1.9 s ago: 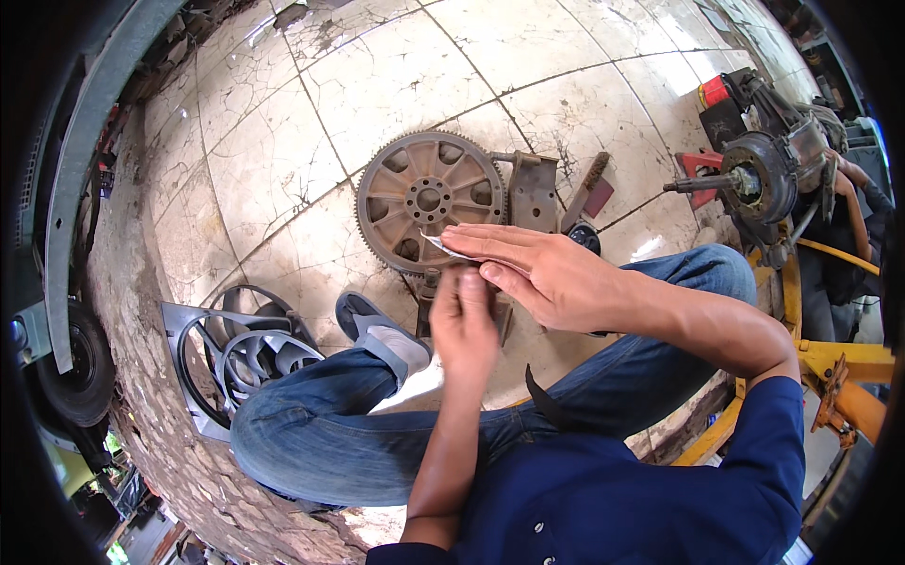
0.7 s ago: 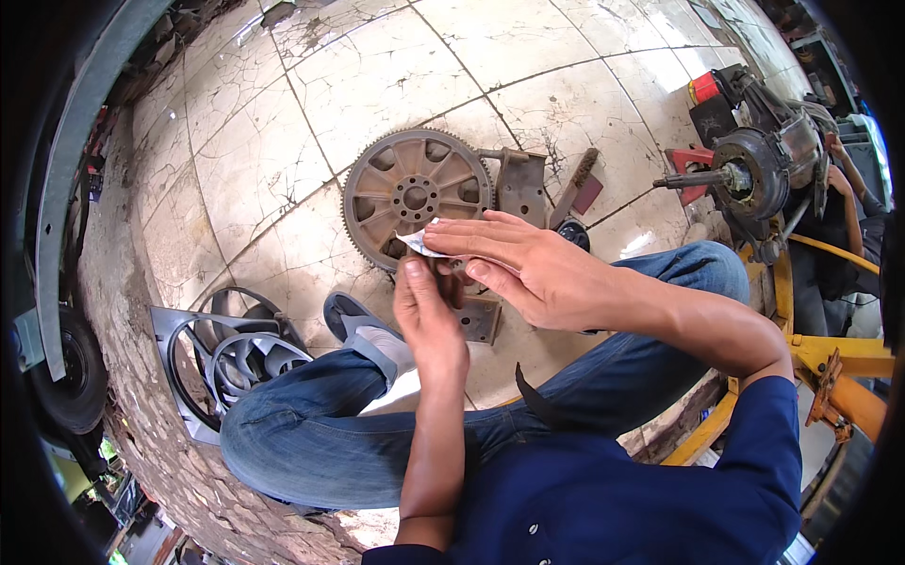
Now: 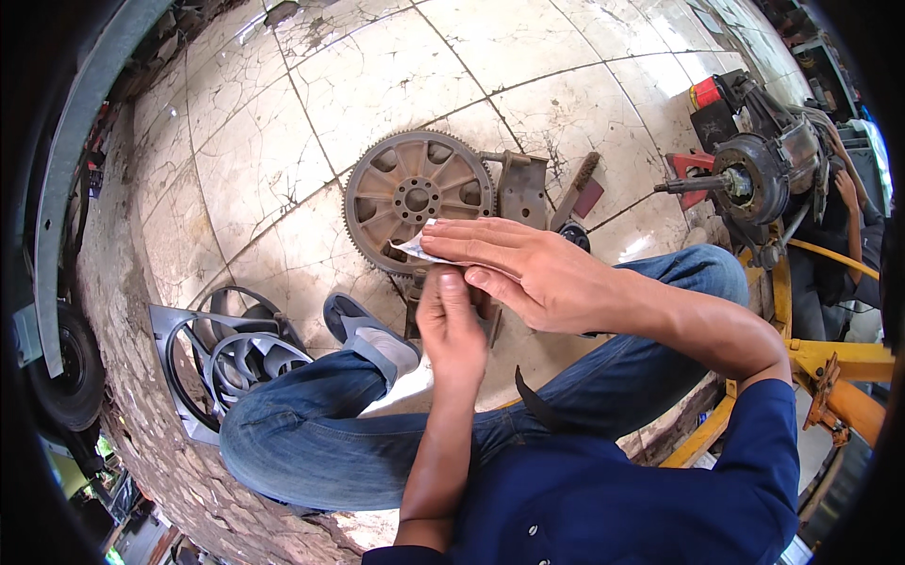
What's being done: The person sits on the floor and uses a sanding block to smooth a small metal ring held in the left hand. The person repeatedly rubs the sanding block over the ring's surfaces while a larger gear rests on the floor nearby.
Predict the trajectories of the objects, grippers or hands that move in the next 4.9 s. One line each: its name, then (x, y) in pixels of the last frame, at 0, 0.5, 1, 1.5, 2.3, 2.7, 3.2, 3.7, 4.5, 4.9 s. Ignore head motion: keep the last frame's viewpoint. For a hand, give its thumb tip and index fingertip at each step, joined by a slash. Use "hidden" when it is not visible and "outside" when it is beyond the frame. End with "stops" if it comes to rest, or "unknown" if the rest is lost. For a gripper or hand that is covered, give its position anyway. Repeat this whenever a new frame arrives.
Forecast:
red sandpaper sheet with white backing: (424, 250) (486, 198) (484, 207) (484, 215) (464, 263) (457, 251) (453, 249) (474, 233) (459, 242) (458, 241)
small dark metal ring: (447, 271) (455, 284) (470, 279) (476, 278) (480, 279) (472, 268) (466, 265) (477, 261) (470, 282) (467, 281)
left hand: (434, 270)/(468, 260) (438, 310)/(477, 287) (475, 303)/(495, 284) (486, 301)/(500, 285) (485, 282)/(488, 256) (476, 279)/(481, 253) (477, 271)/(475, 244) (494, 276)/(483, 247) (486, 274)/(478, 247) (481, 273)/(479, 250)
right hand: (470, 276)/(431, 242) (505, 221)/(473, 182) (503, 230)/(473, 191) (502, 241)/(468, 198) (489, 287)/(438, 245) (479, 274)/(438, 234) (479, 270)/(440, 236) (495, 256)/(453, 226) (483, 288)/(448, 246) (480, 288)/(446, 248)

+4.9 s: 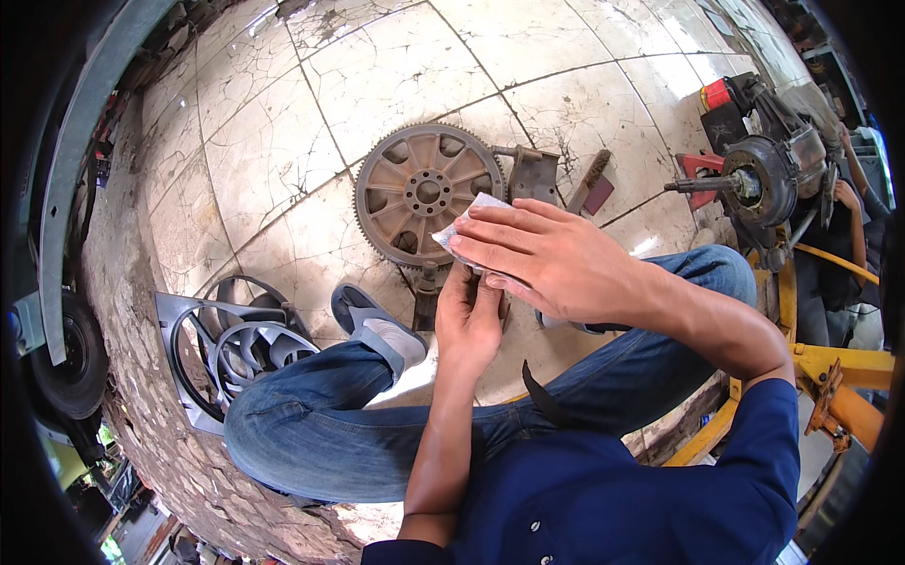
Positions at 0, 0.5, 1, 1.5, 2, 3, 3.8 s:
red sandpaper sheet with white backing: (470, 233) (469, 234) (475, 237) (474, 245) (472, 241) (472, 241) (498, 172)
small dark metal ring: (477, 274) (480, 268) (479, 267) (477, 265) (476, 263) hidden (447, 250)
left hand: (491, 266)/(490, 244) (489, 268)/(500, 259) (482, 264)/(488, 253) (494, 264)/(498, 255) (498, 268)/(489, 247) (502, 266)/(497, 246) (468, 254)/(469, 242)
right hand: (491, 281)/(457, 240) (490, 278)/(464, 237) (484, 281)/(465, 241) (490, 271)/(471, 235) (493, 261)/(474, 231) (492, 265)/(475, 230) (524, 202)/(504, 169)

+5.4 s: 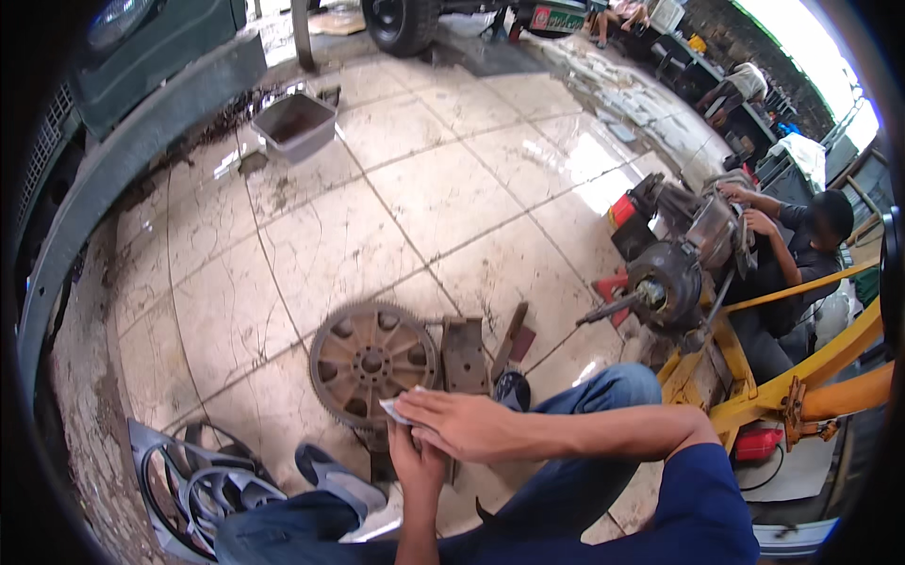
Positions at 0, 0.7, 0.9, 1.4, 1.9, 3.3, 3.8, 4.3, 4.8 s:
red sandpaper sheet with white backing: (399, 411) (402, 403) (402, 403) (398, 404) (388, 396) (346, 242) (381, 227) (426, 259) (424, 236)
small dark metal ring: hidden hidden hidden hidden hidden (344, 267) (388, 259) (398, 254) (398, 271)
left hand: (433, 425)/(413, 402) (424, 416)/(412, 398) (429, 416)/(419, 398) (427, 417)/(414, 397) (412, 422)/(402, 401) (355, 280)/(347, 265) (394, 275)/(381, 260) (403, 275)/(387, 264) (414, 301)/(403, 284)
right hand: (417, 434)/(398, 400) (421, 423)/(398, 394) (421, 418)/(401, 395) (415, 424)/(396, 396) (405, 419)/(383, 382) (365, 266)/(355, 238) (391, 233)/(379, 225) (425, 240)/(406, 240) (436, 246)/(409, 225)

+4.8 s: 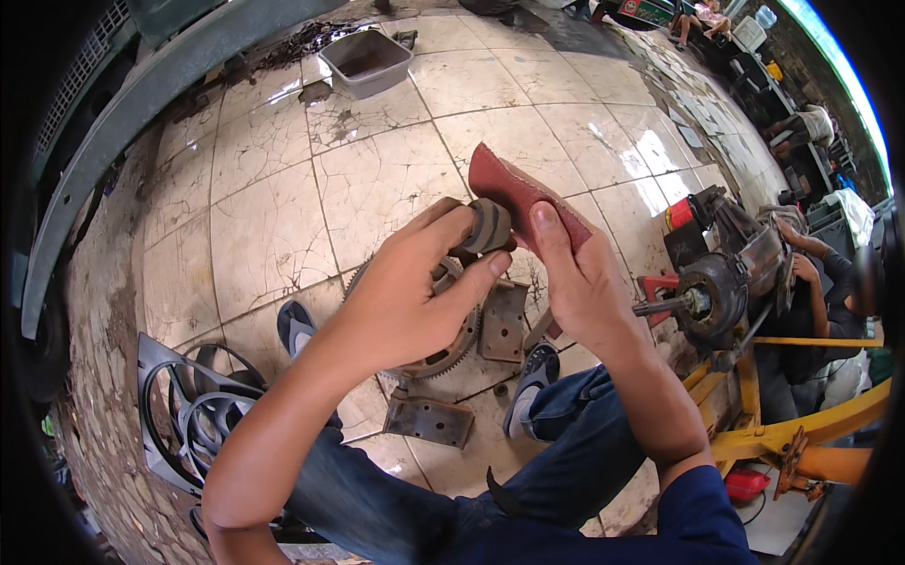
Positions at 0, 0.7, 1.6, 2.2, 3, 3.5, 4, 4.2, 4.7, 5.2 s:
red sandpaper sheet with white backing: (520, 195) (497, 225) (480, 208) (485, 214) (489, 209) (493, 200) (537, 193) (535, 191) (508, 218) (488, 215)
small dark metal ring: (485, 226) (464, 220) (474, 245) (471, 241) (454, 209) (476, 222) (503, 223) (504, 232) (483, 238) (462, 229)
left hand: (498, 262)/(486, 242) (471, 251)/(463, 224) (487, 283)/(482, 250) (483, 271)/(475, 250) (462, 235)/(449, 214) (478, 244)/(460, 229) (514, 259)/(500, 236) (522, 268)/(511, 244) (497, 269)/(481, 240) (469, 257)/(454, 232)
right hand: (535, 208)/(502, 181) (495, 248)/(487, 184) (490, 220)/(469, 194) (493, 227)/(472, 191) (498, 221)/(471, 190) (502, 216)/(475, 193) (578, 164)/(528, 180) (563, 190)/(520, 185) (514, 232)/(483, 197) (505, 235)/(482, 197)

